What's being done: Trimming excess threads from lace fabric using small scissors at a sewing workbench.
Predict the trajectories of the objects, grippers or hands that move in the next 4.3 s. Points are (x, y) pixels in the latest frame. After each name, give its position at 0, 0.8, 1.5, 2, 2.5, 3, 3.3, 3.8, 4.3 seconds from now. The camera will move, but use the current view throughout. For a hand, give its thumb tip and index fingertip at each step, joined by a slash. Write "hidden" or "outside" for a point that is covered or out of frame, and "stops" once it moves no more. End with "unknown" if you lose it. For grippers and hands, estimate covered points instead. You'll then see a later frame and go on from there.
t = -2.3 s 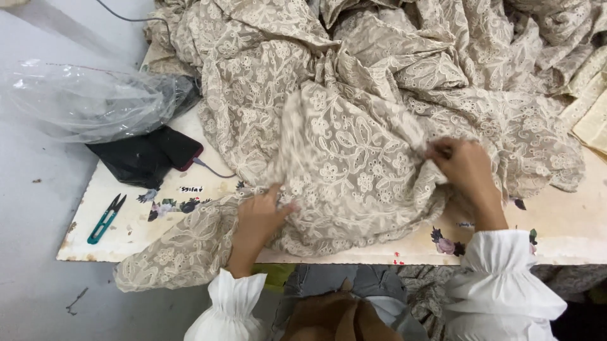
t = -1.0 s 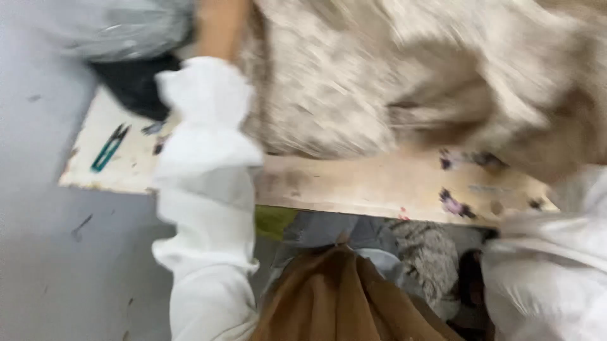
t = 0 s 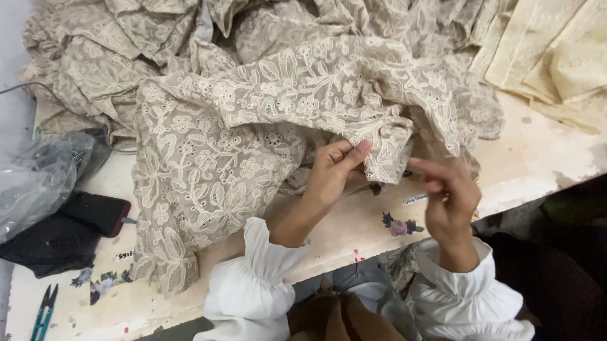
beige lace garment: (308, 128) (250, 137) (273, 142) (294, 146) (286, 145) (282, 145) (278, 143) (270, 132) (275, 123)
dark thread snips: hidden hidden (363, 149) (356, 136) (291, 129) (293, 140) (322, 138) (319, 127) (323, 129)
left hand: (357, 144)/(357, 159) (151, 126)/(157, 87) (269, 172)/(268, 166) (311, 184)/(310, 176) (304, 190)/(304, 176) (294, 196)/(303, 190) (285, 194)/(299, 186) (230, 139)/(236, 100) (255, 148)/(264, 104)
right hand: (432, 180)/(414, 165) (338, 129)/(327, 115) (319, 162)/(332, 176) (342, 174)/(321, 144) (279, 142)/(278, 129) (284, 150)/(286, 140) (313, 148)/(314, 147) (292, 158)/(291, 131) (290, 137)/(296, 142)

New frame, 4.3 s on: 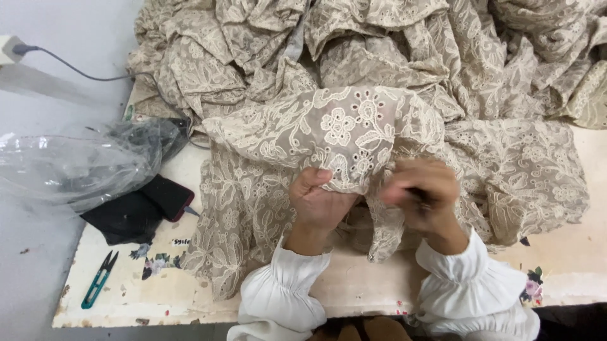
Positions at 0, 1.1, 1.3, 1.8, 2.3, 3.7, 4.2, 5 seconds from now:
beige lace garment: (356, 166) (357, 127) (360, 134) (357, 136) (359, 129) (357, 126) (357, 130) (363, 127)
dark thread snips: (419, 196) (411, 90) (398, 80) (392, 90) (390, 86) (391, 97) (380, 97) (451, 119)
left hand: (331, 185)/(349, 145) (352, 123)/(354, 128) (352, 123)/(337, 133) (349, 132)/(344, 140) (351, 133)/(349, 135) (348, 113)/(361, 104) (348, 111)/(366, 99) (342, 127)/(356, 129)
right hand: (385, 196)/(385, 199) (402, 97)/(411, 75) (392, 87)/(398, 79) (384, 93)/(386, 88) (380, 88)/(382, 81) (382, 102)/(390, 88) (374, 99)/(374, 94) (440, 110)/(457, 95)

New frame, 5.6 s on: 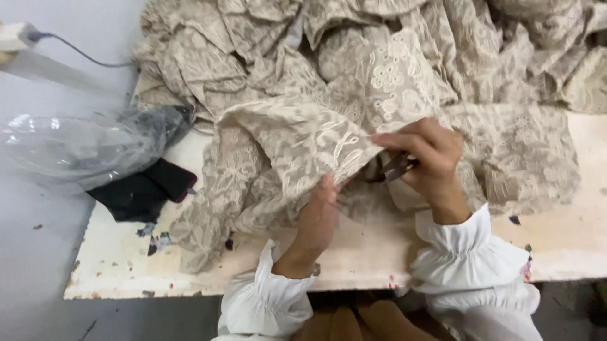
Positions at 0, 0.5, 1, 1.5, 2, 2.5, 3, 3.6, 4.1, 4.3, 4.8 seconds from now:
beige lace garment: (351, 152) (347, 152) (347, 155) (344, 162) (336, 160) (335, 169) (342, 163) (338, 149) (344, 156) (351, 151) (358, 140)
dark thread snips: (396, 169) (436, 148) (441, 162) (412, 195) (383, 229) (395, 204) (386, 198) (415, 170) (440, 146) (431, 150) (407, 160)
left hand: (331, 199)/(329, 177) (311, 231)/(315, 246) (322, 216)/(343, 219) (327, 237)/(326, 227) (334, 238)/(303, 203) (214, 198)/(223, 216) (283, 188)/(308, 186) (249, 152)/(249, 157) (353, 158)/(343, 158) (331, 160)/(320, 178) (361, 171)/(345, 164)
right hand: (376, 147)/(380, 139) (416, 122)/(414, 123) (429, 151)/(425, 149) (358, 254)/(357, 253) (348, 227)/(350, 227) (371, 200)/(361, 194) (370, 177)/(360, 176) (342, 159)/(341, 150) (403, 151)/(402, 158) (388, 144)/(391, 155) (369, 143)/(368, 152)

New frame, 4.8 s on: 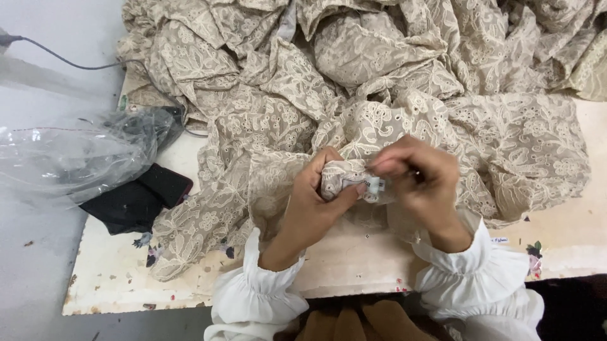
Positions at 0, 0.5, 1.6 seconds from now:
beige lace garment: (360, 156) (354, 165) (352, 165)
dark thread snips: (414, 175) (413, 181) (395, 160)
left hand: (365, 191)/(348, 183) (351, 185)/(334, 181) (311, 168)/(305, 166)
right hand: (372, 157)/(372, 167) (405, 188)/(400, 172) (382, 152)/(377, 144)

